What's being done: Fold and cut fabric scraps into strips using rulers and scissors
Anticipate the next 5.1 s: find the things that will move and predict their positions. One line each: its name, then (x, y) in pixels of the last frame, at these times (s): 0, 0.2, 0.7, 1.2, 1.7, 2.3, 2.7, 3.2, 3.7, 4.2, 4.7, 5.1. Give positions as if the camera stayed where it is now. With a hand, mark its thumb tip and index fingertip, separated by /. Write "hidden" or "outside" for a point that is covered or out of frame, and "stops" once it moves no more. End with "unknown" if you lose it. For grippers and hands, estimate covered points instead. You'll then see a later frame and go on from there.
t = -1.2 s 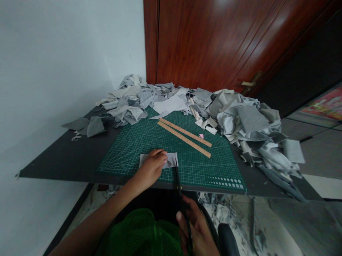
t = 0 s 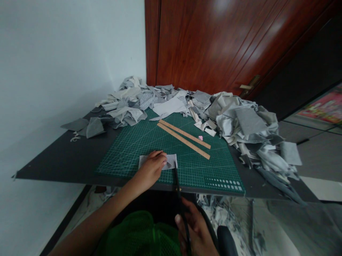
black tailor scissors: (180, 197) (180, 197) (180, 193) (179, 190) (177, 189) (177, 190) (178, 189) (210, 202) (220, 173) (227, 154) (225, 152) (226, 151)
gray rectangular fabric strip: (165, 162) (164, 162) (164, 162) (164, 162) (163, 162) (164, 162) (163, 162) (165, 162) (164, 160) (162, 157) (159, 148) (158, 148)
left hand: (165, 162)/(168, 165) (165, 162)/(168, 166) (165, 163)/(168, 165) (165, 163)/(168, 166) (165, 163)/(167, 166) (165, 163)/(167, 166) (165, 163)/(167, 166) (163, 164)/(170, 154) (169, 169)/(174, 164) (166, 168)/(175, 159) (172, 144)/(173, 143) (170, 135)/(174, 133)
right hand: (178, 213)/(180, 199) (178, 213)/(179, 200) (179, 201)/(179, 194) (177, 199)/(178, 191) (177, 200)/(178, 190) (176, 201)/(179, 191) (179, 199)/(179, 192) (215, 210)/(207, 223) unknown

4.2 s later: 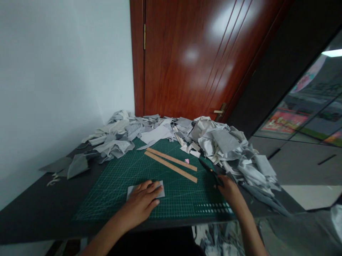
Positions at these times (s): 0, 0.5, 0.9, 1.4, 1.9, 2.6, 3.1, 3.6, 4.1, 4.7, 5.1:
gray rectangular fabric strip: (151, 189) (147, 175) (147, 168) (154, 167) (162, 158) (166, 151) (166, 149) (164, 148) (163, 151) (166, 160) (165, 159)
left hand: (156, 201)/(165, 189) (162, 173)/(162, 172) (159, 164)/(163, 161) (161, 164)/(162, 164) (159, 160)/(156, 160) (157, 154)/(153, 151) (156, 153)/(154, 152) (153, 150)/(149, 147) (153, 150)/(147, 144) (162, 157)/(159, 147) (165, 161)/(165, 163)
right hand: (218, 185)/(215, 178) (211, 175)/(206, 170) (155, 165)/(154, 158) (157, 171)/(159, 172) (168, 160)/(168, 157) (171, 154)/(171, 152) (175, 150)/(177, 147) (174, 151)/(174, 151) (169, 160)/(171, 160) (162, 159)/(163, 162) (167, 155)/(167, 157)

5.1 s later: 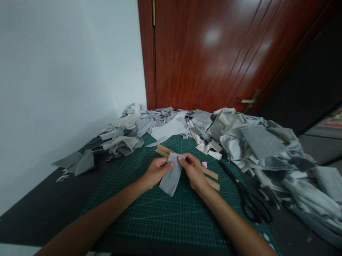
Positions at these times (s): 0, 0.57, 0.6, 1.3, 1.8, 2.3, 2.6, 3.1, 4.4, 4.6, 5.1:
gray rectangular fabric strip: (172, 175) (169, 175) (169, 174) (176, 154) (203, 143) stops
small white fabric scrap: (215, 154) (215, 154) (215, 154) (215, 154) (206, 150) (198, 145) (175, 160) (175, 159) (174, 169) (174, 170) (169, 169)
wooden ruler: (208, 181) (208, 181) (208, 181) (208, 181) (208, 181) (208, 181) (208, 181) (208, 181) (183, 165) (183, 163) (183, 162)
left hand: (176, 164)/(176, 165) (174, 165)/(168, 170) (174, 164)/(168, 170) (168, 156)/(167, 152) (168, 155)/(168, 154) (170, 159)/(171, 156) (174, 161)/(174, 160) (171, 158)/(171, 159) (171, 173)/(176, 171) (170, 175)/(179, 169) (159, 148)/(158, 153)
right hand: (178, 157)/(178, 159) (179, 157)/(181, 162) (179, 157)/(181, 161) (190, 147)/(187, 147) (212, 152)/(212, 148) (197, 144)/(196, 146) (172, 163)/(173, 159) (180, 156)/(183, 159) (187, 167)/(186, 166) (188, 166)/(187, 165) (189, 164)/(188, 168)

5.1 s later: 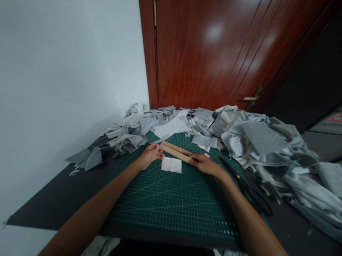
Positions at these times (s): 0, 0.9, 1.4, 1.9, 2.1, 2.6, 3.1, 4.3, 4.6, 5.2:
wooden ruler: (185, 158) (177, 168) (175, 171) (174, 172) (174, 173) (178, 173) (178, 173) (178, 173) (176, 173) (172, 172)
wooden ruler: (184, 151) (184, 151) (184, 151) (184, 151) (184, 151) (188, 153) (184, 150) (172, 159) (173, 159) (169, 162)
left hand: (162, 145)/(161, 150) (168, 171)/(172, 167) (166, 167)/(168, 168) (167, 171)/(169, 169) (166, 172)/(169, 169) (166, 163)/(169, 156) (157, 147)/(155, 142) (169, 161)/(172, 160) (171, 175)/(178, 168) (166, 168)/(171, 166)
right hand: (190, 161)/(189, 164) (176, 173)/(180, 169) (181, 171)/(178, 172) (181, 173)/(178, 174) (181, 174)/(178, 175) (194, 156)/(194, 156) (194, 153)/(190, 153) (183, 167)/(182, 168) (182, 174)/(180, 171) (182, 175)/(180, 171)

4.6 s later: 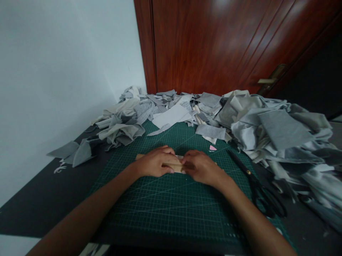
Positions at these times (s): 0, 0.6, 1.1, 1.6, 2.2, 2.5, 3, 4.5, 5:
left hand: (172, 171)/(180, 164) (166, 164)/(172, 161) (165, 166)/(173, 160) (166, 168)/(173, 163) (167, 169)/(174, 163) stops
right hand: (184, 170)/(182, 166) (185, 171)/(182, 167) (185, 170)/(182, 167) (185, 173)/(182, 169) (186, 175)/(182, 172) stops

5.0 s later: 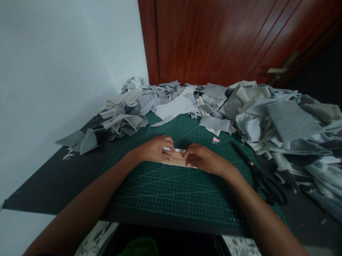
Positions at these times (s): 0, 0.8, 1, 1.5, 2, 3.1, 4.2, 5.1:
left hand: (172, 159)/(175, 155) (174, 151)/(173, 152) (174, 151)/(173, 153) (173, 150)/(173, 152) (173, 150)/(173, 152) (173, 149)/(172, 151) (172, 150)/(172, 151) (181, 162)/(185, 151)

